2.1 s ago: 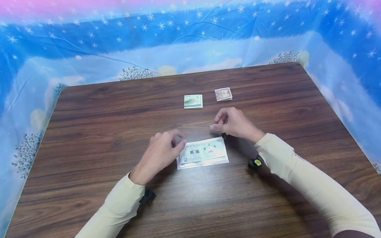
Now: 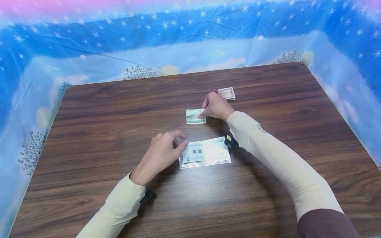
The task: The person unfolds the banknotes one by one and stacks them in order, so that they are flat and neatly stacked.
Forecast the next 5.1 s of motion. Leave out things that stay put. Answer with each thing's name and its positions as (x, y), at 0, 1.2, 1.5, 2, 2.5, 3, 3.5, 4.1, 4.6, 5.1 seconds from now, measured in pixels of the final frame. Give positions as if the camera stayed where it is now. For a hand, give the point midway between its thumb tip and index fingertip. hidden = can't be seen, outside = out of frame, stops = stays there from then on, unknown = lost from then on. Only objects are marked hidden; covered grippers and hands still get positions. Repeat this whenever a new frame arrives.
green banknote: (196, 116) (202, 110) (202, 114) (199, 130) (197, 132) (198, 131) (198, 134) (200, 135) (202, 136) (203, 140)
left hand: (184, 140) (185, 139) (187, 137) (190, 134) (196, 134) (195, 133) (194, 132) (187, 132) (184, 133) (184, 136)
right hand: (197, 114) (203, 107) (203, 110) (199, 124) (193, 129) (192, 130) (195, 130) (205, 129) (213, 129) (216, 134)

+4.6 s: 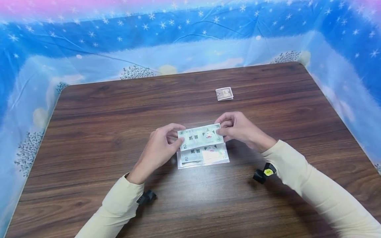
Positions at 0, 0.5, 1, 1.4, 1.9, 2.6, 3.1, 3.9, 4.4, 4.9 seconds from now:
green banknote: (201, 136) (202, 140) (202, 148) (202, 151) stops
left hand: (182, 134) (182, 137) (184, 143) (183, 146) (183, 148) (184, 148) (184, 144) stops
right hand: (212, 129) (214, 134) (214, 141) (213, 143) (214, 143) (214, 138) (221, 115) (226, 94) (223, 98) (222, 101)

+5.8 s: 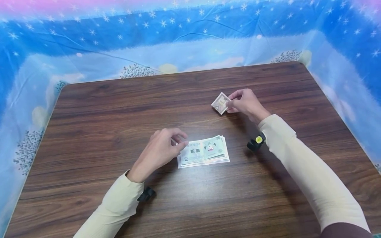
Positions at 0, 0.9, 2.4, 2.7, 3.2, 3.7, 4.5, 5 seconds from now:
brown banknote: (221, 103) (204, 127) (197, 133) (197, 134) (197, 133) (198, 135) (200, 138) (202, 144)
left hand: (184, 140) (195, 135) (193, 132) (194, 132) (194, 133) (189, 132) (181, 136) (184, 141)
right hand: (222, 104) (206, 126) (192, 138) (193, 138) (193, 138) (201, 136) (210, 134) (212, 140)

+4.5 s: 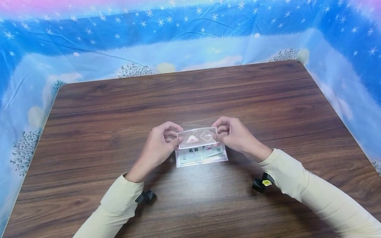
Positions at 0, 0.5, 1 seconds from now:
brown banknote: (198, 138) (200, 143) (200, 148)
left hand: (180, 135) (182, 140) (184, 145)
right hand: (208, 133) (210, 139) (210, 143)

